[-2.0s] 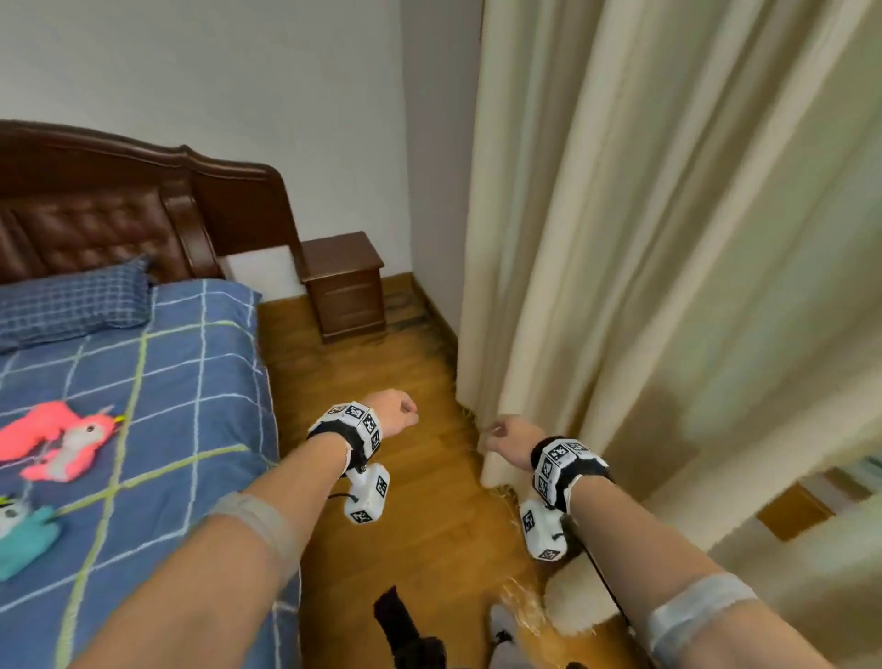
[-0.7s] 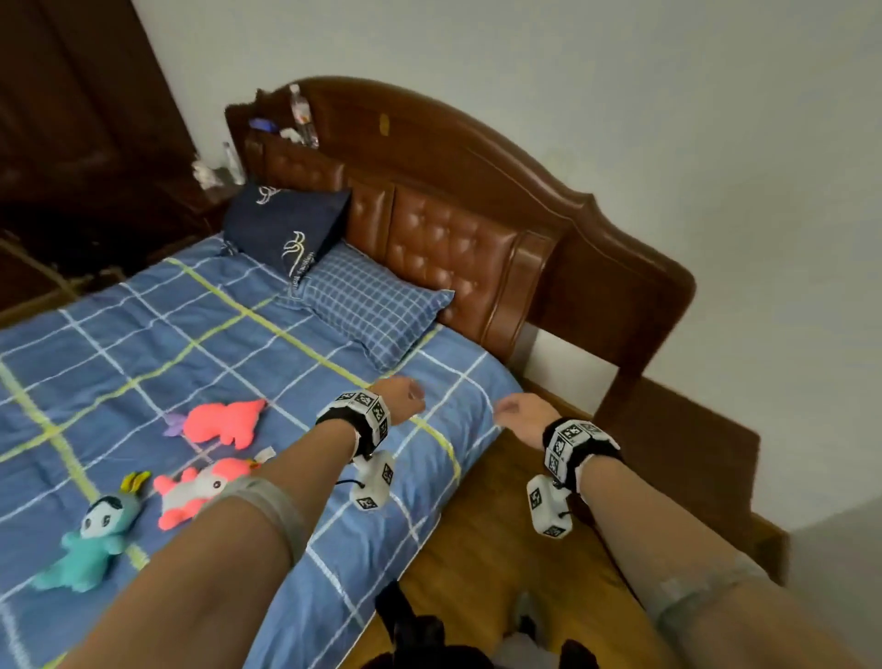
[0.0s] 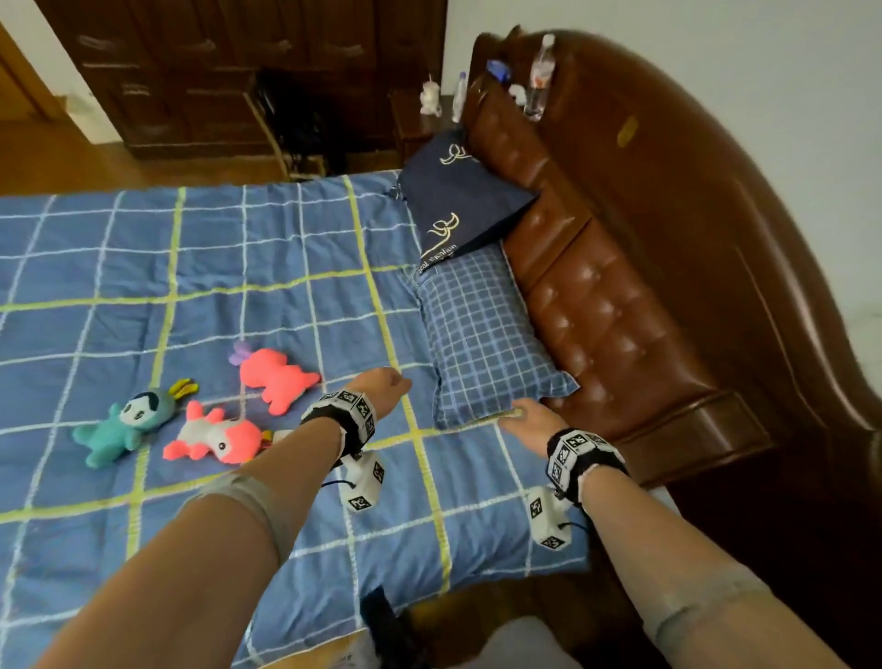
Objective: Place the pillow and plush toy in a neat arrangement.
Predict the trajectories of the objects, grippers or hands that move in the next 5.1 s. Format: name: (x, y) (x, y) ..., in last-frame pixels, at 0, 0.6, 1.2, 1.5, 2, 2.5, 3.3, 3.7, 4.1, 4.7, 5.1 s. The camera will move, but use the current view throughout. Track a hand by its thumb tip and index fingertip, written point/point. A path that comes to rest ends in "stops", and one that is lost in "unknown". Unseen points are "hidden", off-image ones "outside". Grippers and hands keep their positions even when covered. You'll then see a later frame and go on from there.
blue plaid pillow: (480, 331) (480, 331) (449, 352) (425, 394) (433, 384) (430, 387) (420, 437) (414, 441) (422, 426) (416, 404) (443, 347)
left hand: (410, 381)/(400, 388) (443, 351)/(426, 366) (436, 355)/(395, 371) (382, 427)/(352, 455) (401, 423)/(415, 447) (394, 421)/(411, 442) (415, 331)/(422, 355) (412, 324)/(421, 349) (364, 371)/(362, 394) (403, 408)/(409, 437) (447, 355)/(452, 381)
right hand: (495, 418)/(512, 406) (486, 360)/(528, 345) (463, 374)/(473, 384) (424, 456)/(440, 462) (421, 434)/(418, 460) (421, 410)/(418, 434) (454, 330)/(451, 355) (425, 324)/(420, 349) (448, 361)/(459, 388) (422, 416)/(431, 434) (485, 336)/(493, 356)

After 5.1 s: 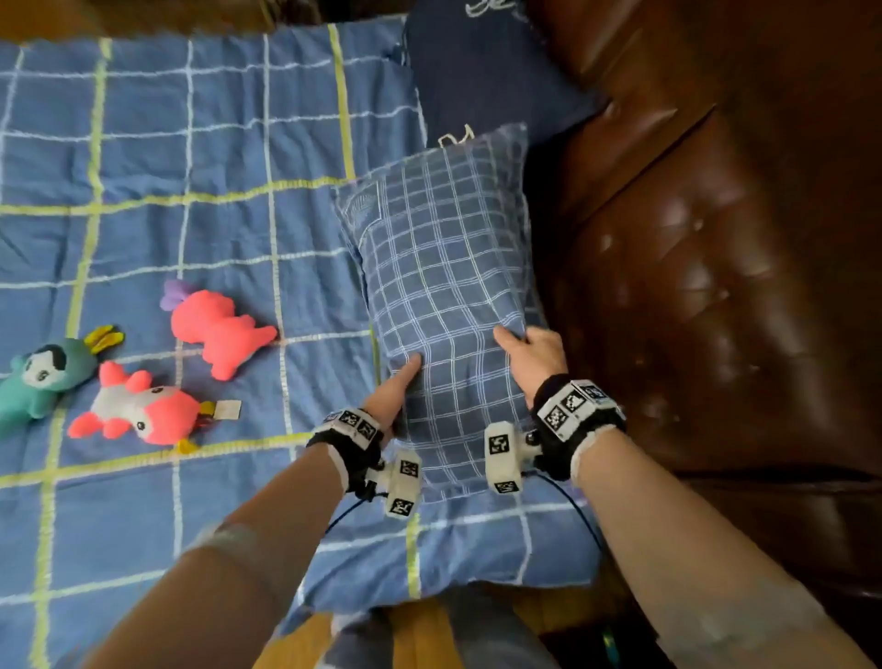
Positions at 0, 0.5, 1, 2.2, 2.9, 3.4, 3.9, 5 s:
blue plaid pillow: (448, 297) (508, 253) (538, 261) (538, 261) (538, 261) (504, 241) (524, 295) (525, 274)
teal plush with yellow ears: (41, 381) (41, 381) (41, 381) (56, 374) (303, 394) (314, 407) stops
pink and white plush: (141, 410) (141, 410) (141, 410) (151, 353) (337, 416) (401, 393) stops
pink plush with purple ears: (218, 328) (218, 328) (218, 328) (222, 315) (409, 380) (415, 385) stops
left hand: (429, 351)/(439, 382) (485, 307)/(468, 319) (342, 342)/(318, 344) (83, 385)/(62, 365) (310, 393)/(277, 378) (502, 304)/(459, 312) (509, 333)/(486, 353) (389, 338)/(386, 324)
right hand: (495, 323)/(505, 352) (551, 343)/(592, 320) (407, 341)/(435, 317) (169, 370)/(210, 351) (369, 403)/(416, 380) (555, 318)/(600, 279) (546, 358)/(596, 327) (441, 362)/(455, 322)

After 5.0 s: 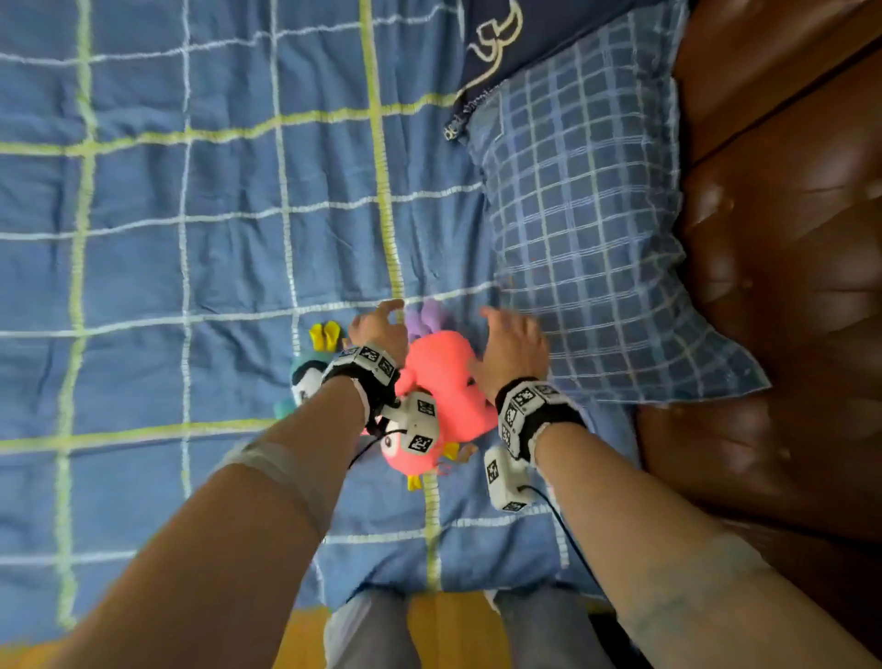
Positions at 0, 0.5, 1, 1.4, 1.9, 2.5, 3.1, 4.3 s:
teal plush with yellow ears: (311, 382) (307, 417) (309, 454) (489, 475) (591, 409) (571, 418) stops
pink and white plush: (405, 439) (367, 450) (396, 500) (621, 533) (653, 450) (668, 431) stops
pink plush with purple ears: (449, 382) (449, 382) (449, 382) (449, 382) (449, 382) (449, 380) (447, 382) (589, 464)
left hand: (406, 326)/(403, 306) (327, 441)/(290, 424) (313, 466)/(293, 443) (492, 491)/(457, 448) (566, 408)/(549, 392) (500, 436)/(469, 401) (426, 403)/(428, 408) (562, 516)/(573, 489)
right hand: (468, 361)/(489, 310) (388, 473)/(420, 422) (395, 525)/(433, 495) (623, 565)/(668, 521) (668, 463)/(698, 419) (603, 486)/(615, 468) (418, 447)/(465, 398) (595, 531)/(612, 499)

